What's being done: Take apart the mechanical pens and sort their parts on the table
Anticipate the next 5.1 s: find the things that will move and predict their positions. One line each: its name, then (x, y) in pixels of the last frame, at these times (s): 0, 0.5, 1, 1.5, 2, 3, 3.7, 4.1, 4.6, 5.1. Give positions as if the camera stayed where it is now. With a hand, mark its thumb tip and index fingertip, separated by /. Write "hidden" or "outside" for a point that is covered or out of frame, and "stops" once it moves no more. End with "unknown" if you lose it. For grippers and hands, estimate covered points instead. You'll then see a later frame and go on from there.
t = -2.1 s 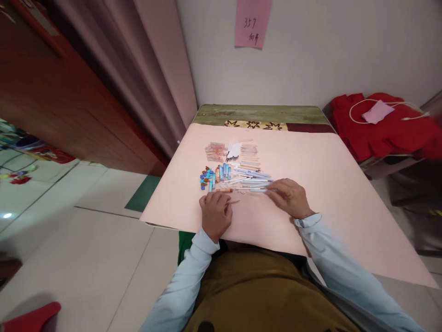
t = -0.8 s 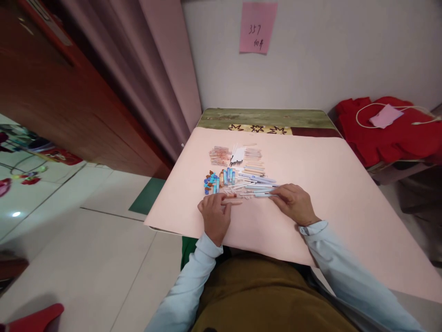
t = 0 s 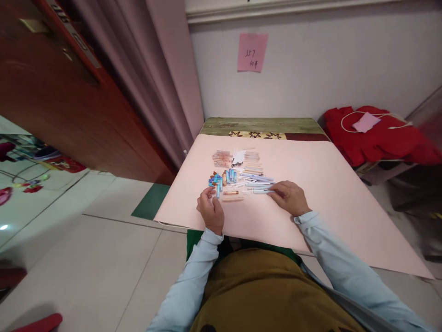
left hand: (214, 198)/(212, 189) (217, 195)/(214, 187) (221, 192)/(218, 186) (220, 192)/(217, 187) (222, 193)/(219, 188) (234, 197)/(235, 195) stops
right hand: (271, 192)/(271, 190) (282, 187)/(276, 184) (269, 191)/(269, 188) (269, 191)/(267, 188) (269, 192)/(268, 189) (266, 177)/(267, 179) (272, 176)/(272, 179) (267, 168)/(266, 169) (258, 169)/(258, 168) (264, 164)/(262, 165)

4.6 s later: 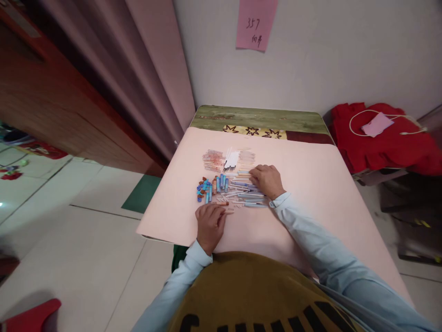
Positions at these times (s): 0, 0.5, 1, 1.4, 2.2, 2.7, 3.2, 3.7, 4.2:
left hand: (224, 213)/(226, 212) (224, 213)/(226, 212) (224, 213)/(226, 211) (224, 212)/(226, 212) (223, 212)/(225, 212) (223, 212)/(226, 211) (223, 212)/(226, 210) (222, 211)/(224, 207) (209, 211)/(215, 205)
right hand: (252, 177)/(252, 176) (258, 174)/(256, 174) (260, 178)/(259, 178) (251, 181)/(253, 181) (250, 183)/(247, 179) (252, 178)/(248, 176) (259, 175)/(256, 172) (265, 190)/(264, 187) (266, 198)/(266, 198)

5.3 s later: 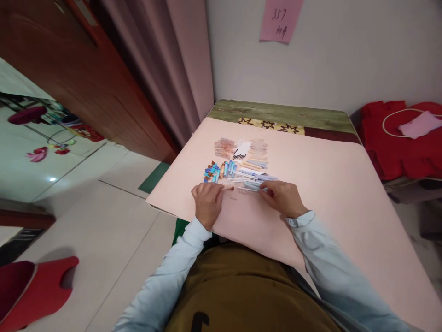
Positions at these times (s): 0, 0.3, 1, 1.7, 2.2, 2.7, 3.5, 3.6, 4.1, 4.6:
peach pen with brown end: (227, 188) (227, 188) (227, 188) (239, 193) (223, 184) (223, 183) (223, 182) (220, 181) (231, 189) (227, 196)
left hand: (222, 189)/(225, 188) (222, 180)/(224, 177) (226, 188)/(228, 186) (237, 197)/(242, 196) (223, 186)/(222, 185) (229, 187)/(227, 184) (224, 188)/(221, 180) (222, 187)/(220, 180) (225, 191)/(229, 188) (216, 195)/(221, 190)
right hand: (263, 190)/(262, 189) (263, 188)/(261, 187) (273, 179)/(274, 178) (274, 177)/(274, 177) (279, 175)/(279, 176) (274, 173)/(272, 173) (272, 185)/(272, 186) (274, 185)/(273, 186) (268, 190)/(271, 189) (268, 188)/(270, 188)

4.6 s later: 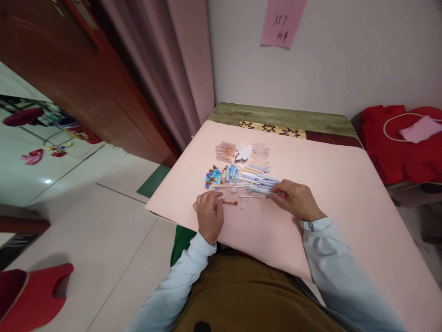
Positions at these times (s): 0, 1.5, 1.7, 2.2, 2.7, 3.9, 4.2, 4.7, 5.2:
peach pen with brown end: (229, 202) (228, 200) (227, 200) (225, 200) (227, 200) (216, 200) (219, 200) (222, 202) (223, 198)
light blue pen barrel: (256, 195) (249, 195) stops
left hand: (219, 201)/(223, 195) (225, 200)/(228, 199) (225, 200)/(228, 198) (211, 202)/(210, 190) (224, 201)/(226, 201) (219, 204)/(221, 192) (222, 207)/(223, 192) (226, 207)/(225, 204) (228, 204)/(224, 191)
right hand: (271, 194)/(274, 193) (256, 197)/(259, 199) (254, 199)/(257, 200) (261, 193)/(260, 193) (288, 177)/(287, 178) (291, 227)/(297, 227) stops

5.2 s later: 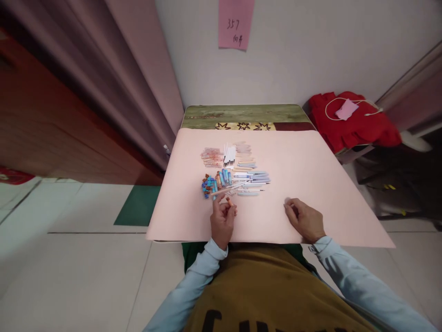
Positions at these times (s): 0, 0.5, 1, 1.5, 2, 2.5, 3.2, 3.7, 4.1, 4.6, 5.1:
light blue pen barrel: (248, 194) (248, 194) (248, 194) (248, 194) (248, 194) (248, 194) (248, 194) (247, 195) (260, 194) (257, 190) hidden
left hand: (235, 207)/(226, 196) (232, 206)/(226, 196) (236, 207)/(232, 201) (235, 207)/(231, 207) (236, 201)/(234, 202) (229, 202)/(228, 200) (233, 205)/(232, 199) (233, 204)/(232, 198) (235, 206)/(231, 199) (230, 204)/(230, 201) (226, 204)/(223, 200)
right hand: (287, 206)/(289, 205) (287, 206)/(289, 204) (285, 193)/(284, 197) (272, 187)/(269, 187) (263, 190)/(261, 190) (264, 190)/(263, 190) (269, 173)/(267, 174) (255, 194)/(255, 192) (268, 194)/(268, 190) (262, 194)/(260, 193) (245, 191)/(244, 192)

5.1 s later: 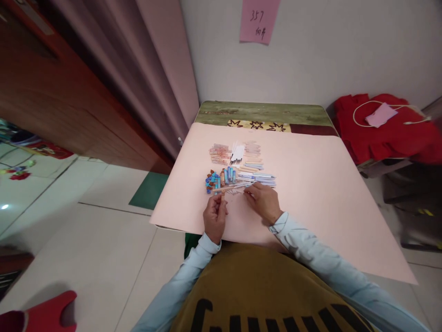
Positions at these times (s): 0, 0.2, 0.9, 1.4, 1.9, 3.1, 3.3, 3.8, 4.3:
peach pen with brown end: (222, 197) (223, 197) (233, 203) (236, 209) (230, 203) (234, 202) (237, 203) (239, 204) (242, 209)
left hand: (225, 202)/(223, 197) (227, 202)/(226, 199) (233, 206)/(233, 202) (238, 210)/(240, 207) (233, 206)/(233, 202) (233, 207)/(235, 202) (235, 207)/(237, 203) (236, 208)/(239, 204) (238, 210)/(243, 208)
right hand: (247, 192)/(246, 193) (242, 191)/(243, 193) (247, 200)/(245, 199) (243, 207)/(246, 208) (259, 195)/(258, 196) (250, 196)/(248, 196) (252, 200)/(252, 202) (252, 203)/(250, 203) (247, 209)/(250, 207)

